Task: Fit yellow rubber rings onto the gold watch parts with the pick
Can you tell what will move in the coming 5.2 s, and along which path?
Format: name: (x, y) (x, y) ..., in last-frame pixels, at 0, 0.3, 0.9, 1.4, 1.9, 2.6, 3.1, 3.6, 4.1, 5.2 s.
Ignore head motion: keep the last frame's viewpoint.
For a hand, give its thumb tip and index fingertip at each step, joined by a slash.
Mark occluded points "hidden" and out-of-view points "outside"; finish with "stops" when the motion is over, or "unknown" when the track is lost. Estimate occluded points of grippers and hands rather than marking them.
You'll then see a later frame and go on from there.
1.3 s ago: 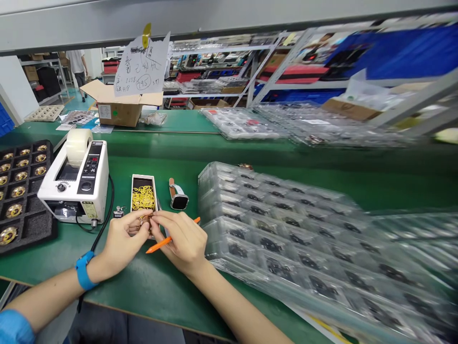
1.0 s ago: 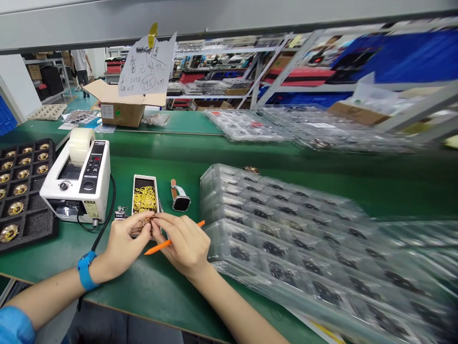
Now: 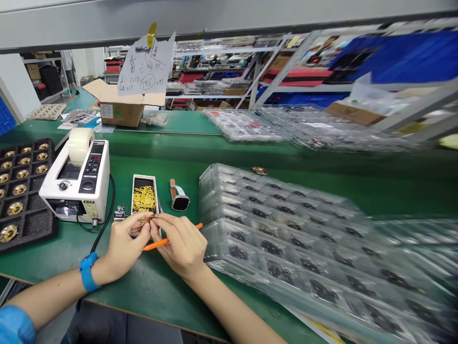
orange plastic pick: (172, 238) (172, 236) (173, 237) (161, 236) (166, 240) (176, 244) (174, 238) (179, 241) (176, 246) (170, 241)
left hand: (150, 224)/(154, 215) (151, 224)/(155, 217) (156, 224)/(155, 215) (151, 223)/(142, 219) unknown

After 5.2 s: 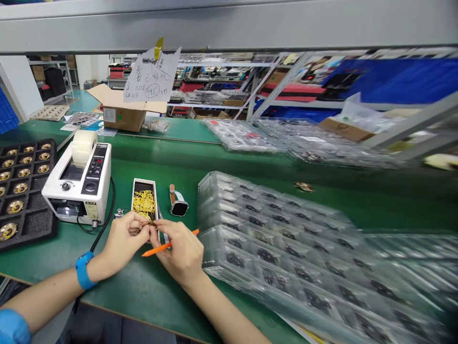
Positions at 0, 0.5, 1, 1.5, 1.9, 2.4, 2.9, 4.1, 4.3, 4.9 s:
orange plastic pick: (170, 245) (179, 247) (168, 253) (173, 239) (170, 241) (173, 249) (171, 242) (185, 233) (183, 231) (178, 230)
left hand: (152, 230)/(147, 228) (151, 226)/(147, 225) (149, 230)/(149, 226) (149, 232)/(147, 229) (150, 232)/(148, 228) (158, 226)/(151, 228) (157, 223)/(148, 221) (63, 217)/(72, 224) (77, 206)/(76, 213) (151, 221)/(142, 230)
right hand: (155, 227)/(153, 229) (162, 228)/(155, 226) (154, 230)/(153, 239) (154, 228)/(161, 248) (153, 230)/(160, 249) (154, 230)/(157, 241) (152, 226)/(158, 240) (156, 223)/(154, 233) (160, 221)/(153, 226) (164, 220)/(163, 231)

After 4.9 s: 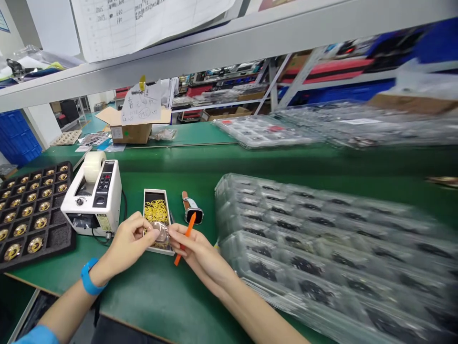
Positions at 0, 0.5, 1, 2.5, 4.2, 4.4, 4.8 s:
orange plastic pick: (185, 238) (186, 239) (186, 238) (168, 184) (179, 230) (203, 231) (201, 247)
gold watch case: (160, 233) (161, 235) (161, 235) hidden (206, 181) stops
gold watch case: hidden hidden hidden hidden hidden (152, 230) (147, 215)
left hand: (158, 230)/(151, 240) (157, 229)/(150, 239) (156, 229)/(149, 240) (82, 272)/(78, 246) unknown
right hand: (168, 228)/(173, 240) (169, 230)/(172, 241) (167, 230)/(170, 242) (157, 192)/(164, 198) (171, 214)/(163, 227) (211, 209)/(182, 225) (178, 235)/(171, 237)

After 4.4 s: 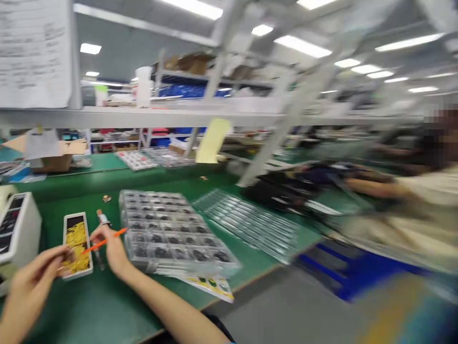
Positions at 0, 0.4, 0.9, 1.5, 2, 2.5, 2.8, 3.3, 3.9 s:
orange plastic pick: (104, 242) (103, 256) (92, 274) (99, 263) (106, 257) (89, 269) (92, 261) (105, 246) (90, 282)
gold watch case: (68, 258) (64, 245) (68, 247) (75, 253) (71, 258) (73, 258) (79, 259) (66, 250) (62, 247)
left hand: (71, 252)/(71, 245) (61, 243)/(67, 233) (65, 246)/(72, 235) (77, 251)/(80, 238) (79, 254)/(78, 245) (82, 260)/(81, 248) (83, 271)/(85, 246) (73, 254)/(70, 241) (65, 243)/(64, 236)
right hand: (105, 223)/(92, 243) (87, 253)/(84, 258) (83, 267)/(69, 268) (87, 256)/(74, 250) (95, 251)/(82, 245) (84, 257)/(81, 258) (86, 254)/(84, 255) (86, 250)/(94, 259) (84, 262)/(79, 262)

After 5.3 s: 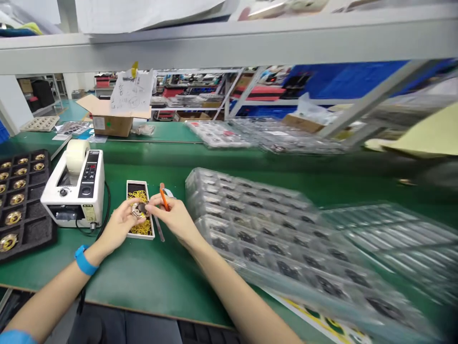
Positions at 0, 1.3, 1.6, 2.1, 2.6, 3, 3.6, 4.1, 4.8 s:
orange plastic pick: (165, 200) (152, 213) (160, 241) (159, 231) (158, 232) (157, 229) (156, 233) (161, 232) (161, 223)
gold watch case: (138, 210) (139, 215) (136, 218) (141, 216) (139, 220) (139, 217) (138, 218) (136, 222) (141, 219)
left hand: (143, 216)/(142, 200) (143, 217)/(144, 215) (140, 217)/(135, 219) (148, 220)/(145, 211) (142, 222)/(148, 213) (143, 221)/(147, 213) (145, 220)/(138, 220) (141, 221)/(139, 222) (147, 218)/(142, 225)
right hand: (145, 205)/(148, 212) (145, 214)/(145, 219) (146, 222)/(141, 219) (148, 217)/(143, 216) (148, 218)/(143, 218) (146, 217)/(142, 217) (146, 220)/(143, 220) (144, 221)/(143, 224) (148, 214)/(155, 231)

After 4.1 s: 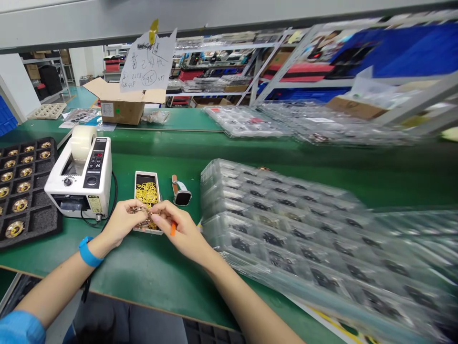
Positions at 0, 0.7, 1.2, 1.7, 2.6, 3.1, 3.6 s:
orange plastic pick: (172, 227) (173, 218) (189, 218) (191, 212) (172, 212) stops
gold watch case: (145, 216) (149, 213) (156, 205) (153, 205) (152, 215) stops
left hand: (150, 215)/(147, 216) (157, 212)/(150, 218) (128, 223)/(132, 212) (84, 199)/(84, 208) (149, 213)/(140, 227) (147, 213)/(140, 225) (146, 211)/(148, 210)
right hand: (153, 214)/(151, 218) (159, 207)/(165, 226) (156, 211)/(159, 218) stops

